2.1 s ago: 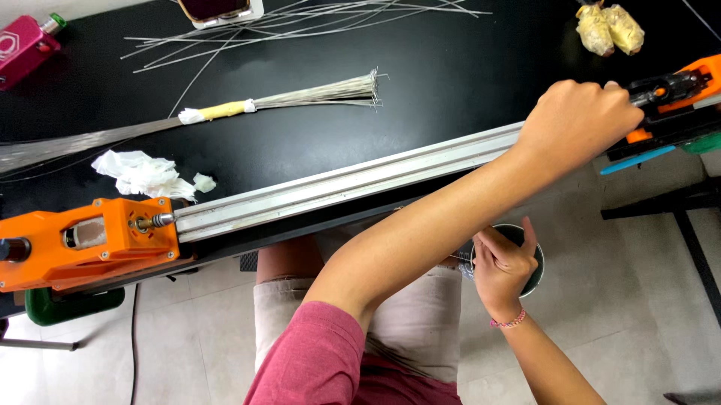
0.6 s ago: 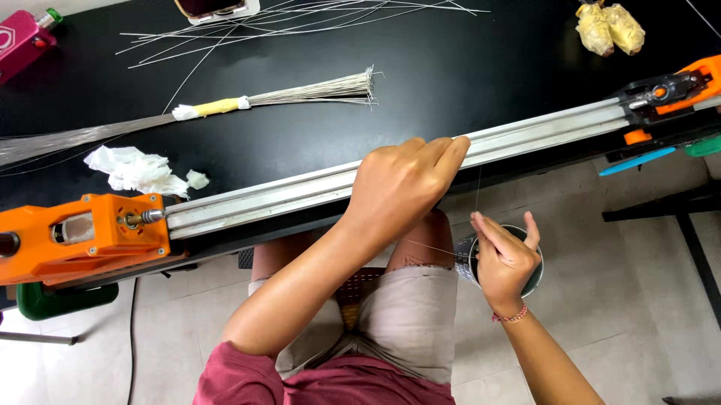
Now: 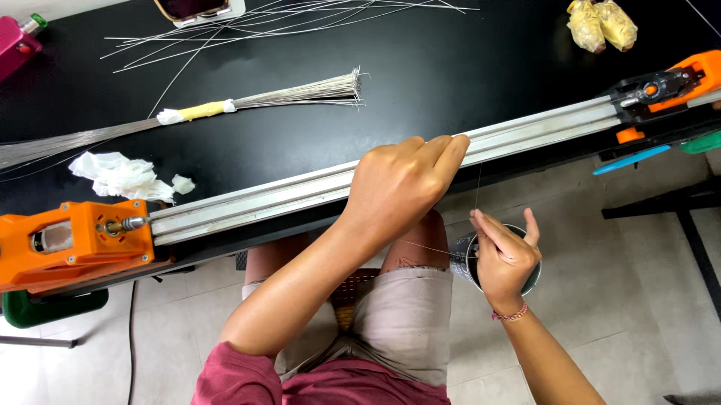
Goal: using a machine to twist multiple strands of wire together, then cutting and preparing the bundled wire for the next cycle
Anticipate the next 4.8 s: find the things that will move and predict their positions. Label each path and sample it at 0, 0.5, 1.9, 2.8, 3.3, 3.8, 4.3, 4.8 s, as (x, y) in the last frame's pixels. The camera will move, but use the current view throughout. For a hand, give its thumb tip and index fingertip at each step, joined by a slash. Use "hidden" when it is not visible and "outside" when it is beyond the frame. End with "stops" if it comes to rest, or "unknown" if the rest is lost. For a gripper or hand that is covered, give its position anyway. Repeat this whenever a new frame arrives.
thin wrapping wire: (479, 189) (488, 187) (514, 179) (531, 175) (540, 172) (548, 170) (555, 167) (564, 164)
left hand: (435, 143)/(445, 153) (453, 140)/(463, 148) (495, 131)/(507, 138) (520, 123)/(536, 126) (537, 121)/(553, 118) (554, 118)/(566, 116) (565, 119)/(581, 112) (579, 110)/(590, 109)
right hand: (478, 220)/(476, 213) (486, 219)/(485, 212) (510, 212)/(511, 205) (526, 207)/(528, 199) (536, 203)/(538, 195) (546, 200)/(548, 192) (552, 199)/(554, 191) (561, 197)/(563, 189)

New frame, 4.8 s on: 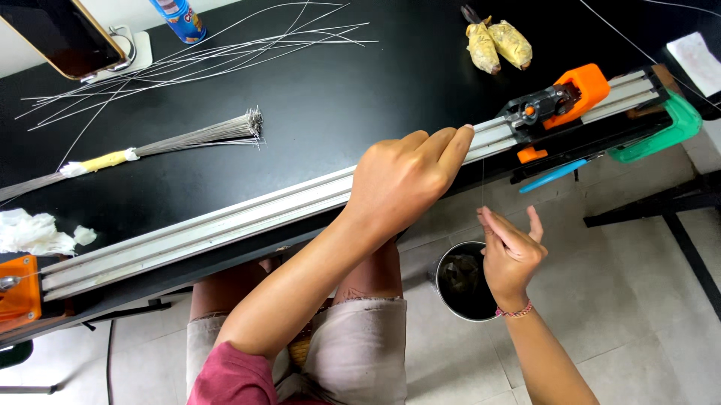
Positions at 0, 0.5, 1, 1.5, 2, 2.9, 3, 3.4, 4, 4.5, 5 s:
pliers with yellow taped handles: (495, 43) (495, 43) (495, 43) (495, 43) (495, 43) (474, 37) (482, 34) (406, 135) (246, 251) (232, 246) (233, 245)
thin wrapping wire: (483, 183) (489, 183) (493, 182) (496, 181) (498, 181) hidden hidden hidden hidden hidden hidden
left hand: (444, 136)/(457, 134) (454, 133)/(465, 132) (456, 131)/(464, 138) (457, 129)/(468, 134) (448, 129)/(457, 147) outside outside outside outside outside outside
right hand: (486, 217)/(484, 209) (491, 216)/(490, 209) (494, 217)/(493, 208) (497, 215)/(497, 207) (499, 218)/(499, 208) (440, 42)/outside (454, 56)/(478, 26) (379, 99)/(389, 83) (207, 262)/(208, 225) (188, 259)/(193, 222) (187, 255)/(195, 222)

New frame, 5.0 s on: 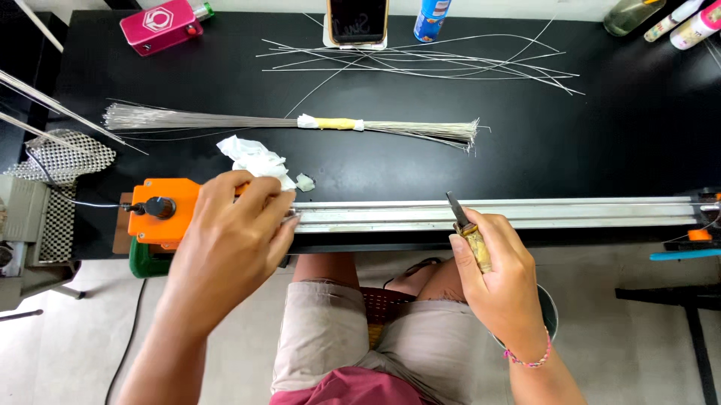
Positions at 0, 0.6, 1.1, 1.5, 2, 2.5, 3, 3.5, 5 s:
pliers with yellow taped handles: (473, 239) (467, 238) (462, 240) (457, 247) (396, 244) (366, 241) (350, 240) (342, 242) (318, 238)
left hand: (293, 210)/(286, 207) (294, 219)/(290, 206) (289, 211)/(285, 191) (291, 206)/(276, 210) (288, 203)/(270, 215) (292, 208)/(278, 205) (274, 198)/(273, 204) (303, 222)/(275, 217) (243, 197)/(257, 218)
right hand: (458, 238)/(463, 212) (457, 237)/(460, 213) (455, 237)/(461, 213) (456, 250)/(466, 220) (403, 250)/(407, 217) (377, 248)/(384, 215) (367, 247)/(374, 213) (365, 245)/(373, 214) (346, 246)/(353, 215)

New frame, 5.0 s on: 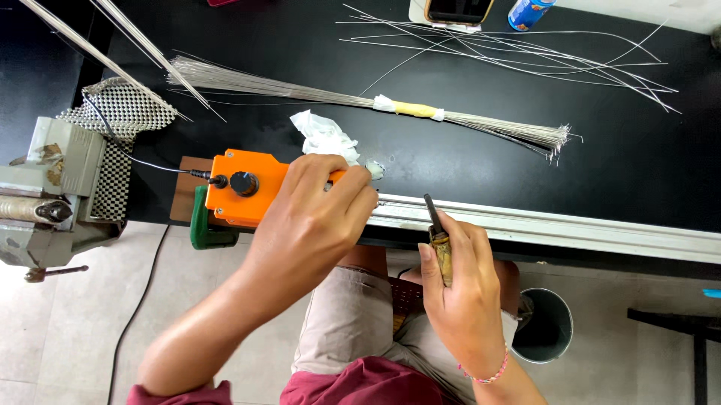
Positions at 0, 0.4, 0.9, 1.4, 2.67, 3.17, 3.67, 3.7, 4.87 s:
pliers with yellow taped handles: (442, 247) (442, 247) (441, 248) (419, 244) (437, 257) outside outside stops
blue-handled wire cutters: (712, 294) (712, 294) (712, 294) (712, 294) (712, 294) (712, 294) (712, 294) (712, 294) outside
twisted wire strand: (563, 222) (563, 222) (563, 222) (563, 222) (563, 222) (563, 222) (563, 222) (563, 222) (540, 216)
left hand: (336, 184)/(347, 208) (371, 205)/(373, 187) (377, 209)/(368, 192) (354, 183)/(353, 201) (377, 229)/(363, 192) (503, 340)/(502, 329) (664, 374)/(658, 370) (679, 375)/(674, 370) outside
right hand: (428, 248)/(438, 215) (428, 247)/(439, 215) (428, 247)/(439, 215) (408, 246)/(420, 214) (428, 268)/(441, 232) outside outside outside outside

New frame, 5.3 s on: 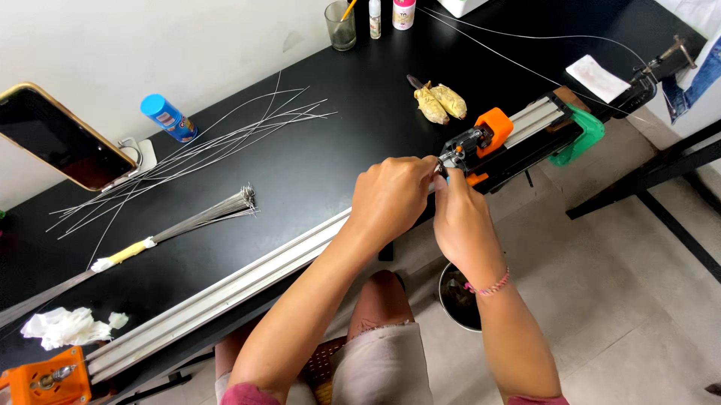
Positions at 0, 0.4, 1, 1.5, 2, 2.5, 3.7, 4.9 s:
blue-handled wire cutters: (446, 178) (472, 222) (493, 235) (510, 235) (456, 209) (461, 200) (517, 273) (239, 305)
twisted wire strand: (276, 259) (271, 245) (266, 249) (266, 249) (266, 249) (266, 249) (266, 249) (248, 288)
left hand: (420, 178)/(429, 178) (398, 170)/(381, 118) (461, 165)/(453, 145) (473, 170)/(456, 149) (474, 176)/(448, 172) (473, 171)/(447, 167) (397, 216)/(378, 212) (173, 375)/(187, 354)
right hand: (442, 178)/(437, 181) (451, 214)/(453, 225) (451, 233)/(475, 231) (482, 231)/(501, 231) (464, 211)/(453, 187) (467, 200)/(455, 186) (512, 274)/(502, 255) (145, 368)/(143, 364)

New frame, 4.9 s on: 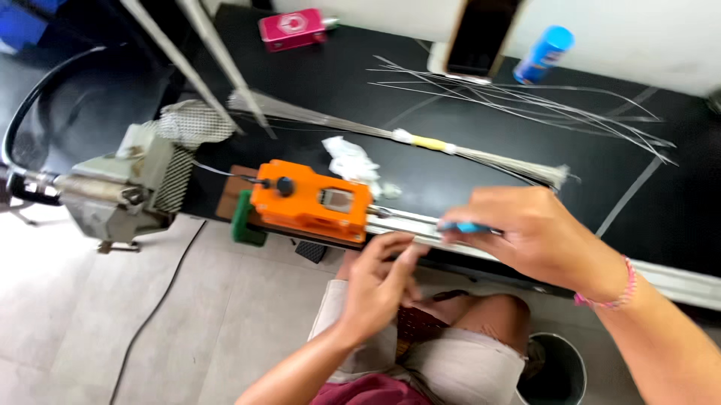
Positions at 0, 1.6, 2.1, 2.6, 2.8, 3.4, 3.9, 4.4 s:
blue-handled wire cutters: (469, 228) (392, 194) (614, 82) (479, 197) (419, 248) (359, 238) (361, 235) (356, 233)
twisted wire strand: (586, 236) (516, 153) (567, 83) (508, 75) (472, 70) stops
left hand: (413, 253)/(413, 240) (369, 212)/(390, 205) (240, 48)/(235, 52) (321, 211)/(339, 188) (323, 197)/(336, 189) (329, 190)/(324, 204) (330, 195)/(325, 206) (333, 196)/(331, 198)
right hand: (451, 241)/(445, 236) (398, 216)/(416, 191) (575, 115)/(607, 110) unknown

